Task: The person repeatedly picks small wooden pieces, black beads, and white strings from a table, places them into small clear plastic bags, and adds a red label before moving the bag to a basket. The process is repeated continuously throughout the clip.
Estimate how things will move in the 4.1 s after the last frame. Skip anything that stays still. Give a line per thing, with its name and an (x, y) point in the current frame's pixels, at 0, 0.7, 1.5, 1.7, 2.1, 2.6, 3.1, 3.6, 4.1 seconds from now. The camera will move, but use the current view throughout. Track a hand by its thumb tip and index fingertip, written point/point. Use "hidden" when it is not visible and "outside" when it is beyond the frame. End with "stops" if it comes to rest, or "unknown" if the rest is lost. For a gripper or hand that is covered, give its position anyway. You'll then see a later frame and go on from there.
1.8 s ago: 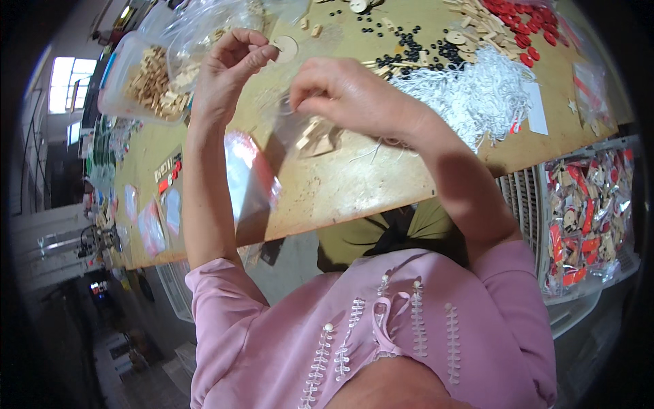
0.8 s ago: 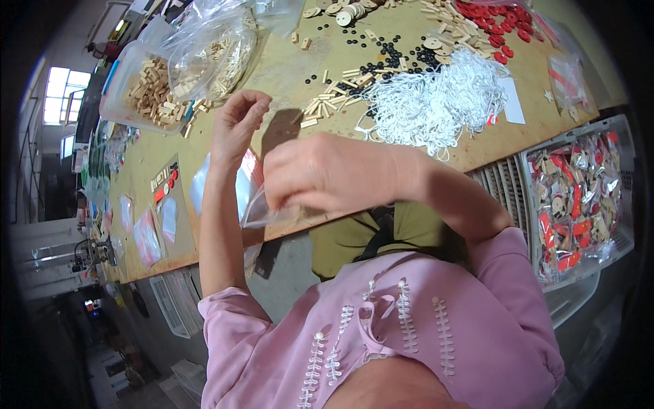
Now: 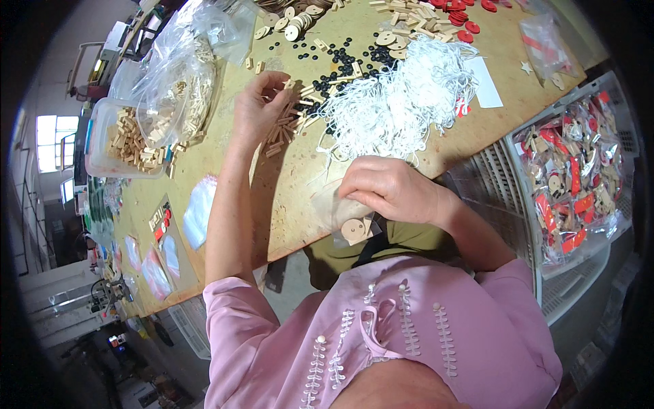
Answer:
handful of black beads: hidden hidden (365, 50) (362, 51) (350, 54) (324, 74) (329, 84) (333, 85) (325, 84)
left hand: (288, 90)/(287, 81) (321, 94)/(317, 70) (375, 60)/(374, 42) (371, 61)/(370, 46) (358, 37)/(356, 40) (312, 54)/(340, 54) (301, 70)/(344, 65) (321, 75)/(348, 70) (309, 73)/(337, 61)
right hand: (351, 199)/(348, 193) (351, 196)/(349, 192) (352, 196)/(350, 191) (351, 194)/(348, 191) (350, 192)/(348, 186) (355, 188)/(352, 185) (358, 187)/(357, 185) stops

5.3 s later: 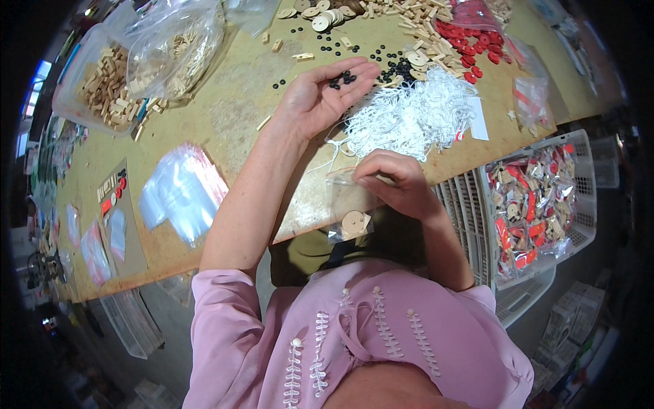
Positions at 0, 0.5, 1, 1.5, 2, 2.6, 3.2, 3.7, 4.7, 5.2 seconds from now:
small clear zip bag with parts: (350, 208) (346, 166) (325, 143) (322, 135) (359, 149) (392, 175) (400, 172) (390, 157) (402, 179) (396, 186)
round wooden disc: (354, 222) (351, 180) (339, 163) (327, 147) (355, 173) (378, 180) (399, 186) hidden hidden hidden
handful of black beads: (342, 79) (312, 47) (305, 91) (317, 152) (351, 170) (386, 176) (402, 176) (401, 179) (401, 187) (395, 200)
bunch of flat wooden blocks: hidden hidden hidden hidden hidden (394, 25) (381, 39) (402, 134) (408, 184) (404, 192)
bunch of short wooden pegs: hidden hidden hidden hidden hidden hidden hidden hidden (403, 39) (375, 40)
left hand: (338, 64)/(361, 60) (291, 26)/(329, 19) (276, 48)/(329, 51) (221, 51)/(268, 30) (344, 158)/(346, 146) (397, 37)/(402, 21) (380, 45)/(373, 33) (388, 141)/(415, 123) (402, 44)/(402, 35) (373, 45)/(374, 29)
right hand: (358, 183)/(360, 180) (370, 158)/(367, 153) (327, 138)/(323, 129) (334, 120)/(334, 115) (376, 122)/(374, 120) (406, 164)/(406, 159) (415, 165)/(415, 160) (408, 162)/(407, 155) (412, 175)/(413, 169) (406, 178)/(407, 171)

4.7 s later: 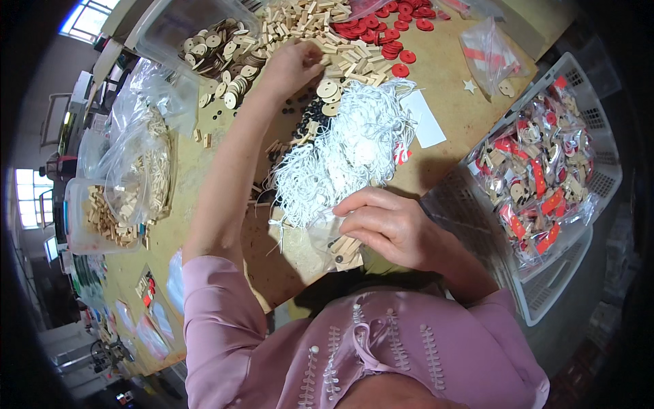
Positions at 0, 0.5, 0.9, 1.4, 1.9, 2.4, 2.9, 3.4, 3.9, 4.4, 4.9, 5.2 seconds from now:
small clear zip bag with parts: (337, 243) (336, 251) (336, 255) (337, 256) (316, 240) (275, 269) (284, 260) (291, 212) (283, 208) (279, 211) (282, 210) (236, 206)
handful of black beads: (337, 253) (339, 264) (339, 268) (340, 267) (323, 255) (316, 248) (309, 240) (302, 232) (294, 233) (283, 232) hidden hidden
bunch of flat wooden blocks: (345, 246) (346, 253) (346, 257) (349, 260) (328, 250) hidden hidden hidden hidden hidden hidden hidden
bunch of short wooden pegs: (323, 59) (294, 79) (281, 74) (280, 67) (281, 194) (259, 253) hidden hidden hidden hidden hidden hidden
red discs: hidden hidden hidden hidden hidden hidden hidden (406, 65) (401, 43) (308, 86) (293, 208) (246, 206)
left hand: (323, 66)/(320, 55) (294, 86)/(289, 68) (282, 75)/(283, 74) (287, 69)/(279, 68) (301, 212)/(298, 196) (256, 261)/(258, 230) (271, 260)/(267, 252) (279, 210)/(277, 208) (274, 213)/(272, 209) (272, 212)/(269, 203) (276, 214)/(272, 203) (231, 214)/(225, 206)
right hand: (350, 233)/(346, 230) (345, 238)/(344, 231) (343, 240)/(342, 235) (346, 245)/(344, 239) (335, 237)/(329, 237) (289, 266)/(284, 263) (293, 244)/(286, 242) (405, 58)/(411, 37) (398, 45)/(403, 35) (314, 88)/(301, 80) (301, 156)/(280, 144) (440, 76)/(427, 69)

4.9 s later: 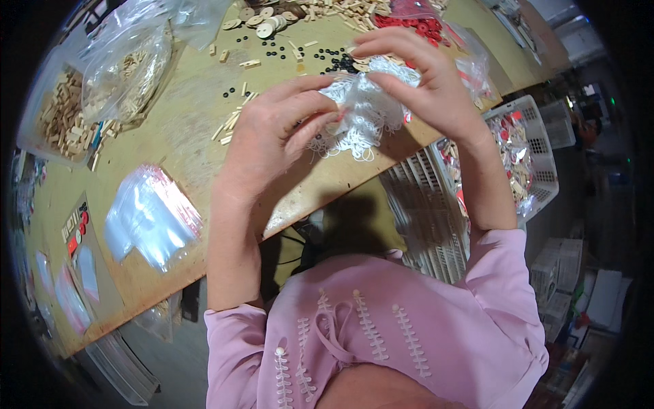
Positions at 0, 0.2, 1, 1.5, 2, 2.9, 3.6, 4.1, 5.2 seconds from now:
small clear zip bag with parts: (335, 110) (315, 80) (315, 113) (318, 120) (333, 130) (322, 118) (307, 123) (247, 92) (306, 107)
red discs: (339, 116) (315, 89) (303, 114) hidden hidden hidden hidden hidden hidden
red flag label with white back: (423, 100) (423, 100) (423, 102) (443, 90) (358, 76) (332, 95) (306, 121) (251, 87) (296, 120)
white string: hidden hidden hidden hidden hidden hidden hidden (286, 147) (313, 85)
left hand: (327, 113)/(327, 102) (302, 87)/(302, 77) (297, 99)/(297, 93) (316, 111)/(314, 104) (333, 126)/(335, 116) (322, 114)/(323, 103) (306, 100)/(303, 91) (232, 60)/(233, 58) (296, 101)/(296, 96)
right hand: (378, 70)/(365, 56) (456, 70)/(449, 63) (429, 120)/(429, 112) (459, 89)/(458, 83) (401, 52)/(380, 38) (343, 79)/(328, 77) (325, 111)/(312, 103) (294, 137)/(298, 130) (329, 99)/(319, 86)

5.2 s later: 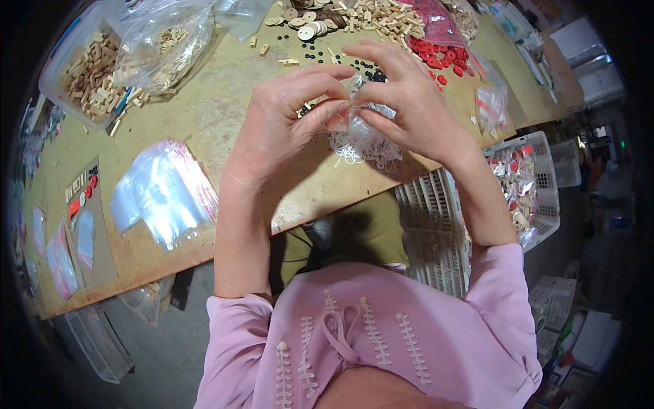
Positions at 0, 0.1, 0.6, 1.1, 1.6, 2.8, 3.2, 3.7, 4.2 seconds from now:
small clear zip bag with parts: (344, 110) (345, 116) (338, 122) (349, 115) (361, 127) (354, 126) (349, 125) (353, 135) (375, 147)
red flag label with white back: (336, 120) (338, 124) (341, 123) (343, 116) (363, 131) (351, 132) (344, 135) (353, 150) (374, 153)
white string: (354, 92) (353, 101) (349, 115) (349, 109) (367, 109) (359, 105) (356, 107) hidden hidden
left hand: (337, 103)/(338, 98) (341, 108)/(343, 101) (344, 106)/(344, 94) (336, 93)/(338, 87) (354, 112)/(354, 104) (346, 96)/(343, 94) (343, 101)/(342, 99) (350, 108)/(342, 103) (336, 134)/(331, 134)
right hand: (365, 107)/(359, 94) (368, 115)/(359, 102) (383, 106)/(358, 92) (368, 91)/(364, 80) (370, 92)/(359, 87) (367, 89)/(356, 84) (367, 91)/(361, 88) (359, 104)/(358, 100) (391, 109)/(387, 106)

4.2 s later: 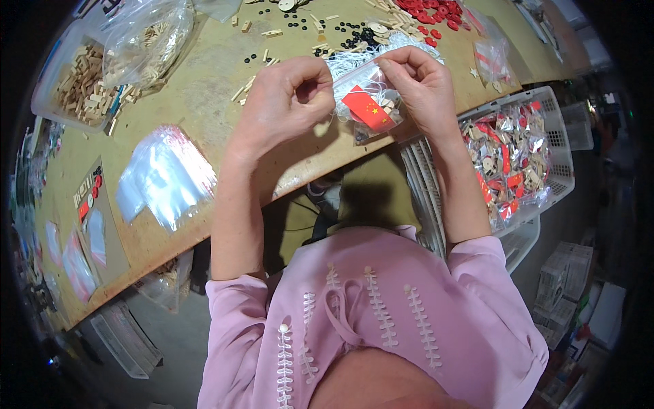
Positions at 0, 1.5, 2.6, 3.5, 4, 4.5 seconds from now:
empty clear zip bag: hidden hidden (249, 187) (280, 153) (268, 158) (255, 185)
left hand: (323, 92)/(318, 93) (347, 172)/(348, 165) (247, 192)/(238, 196) (288, 177)/(285, 174) (277, 176)/(274, 173) (264, 214)/(258, 210)
right hand: (379, 62)/(375, 60) (546, 137)/(551, 125) (273, 181)/(274, 188) (289, 164)/(293, 172) (293, 163)/(304, 176) (280, 199)/(265, 195)

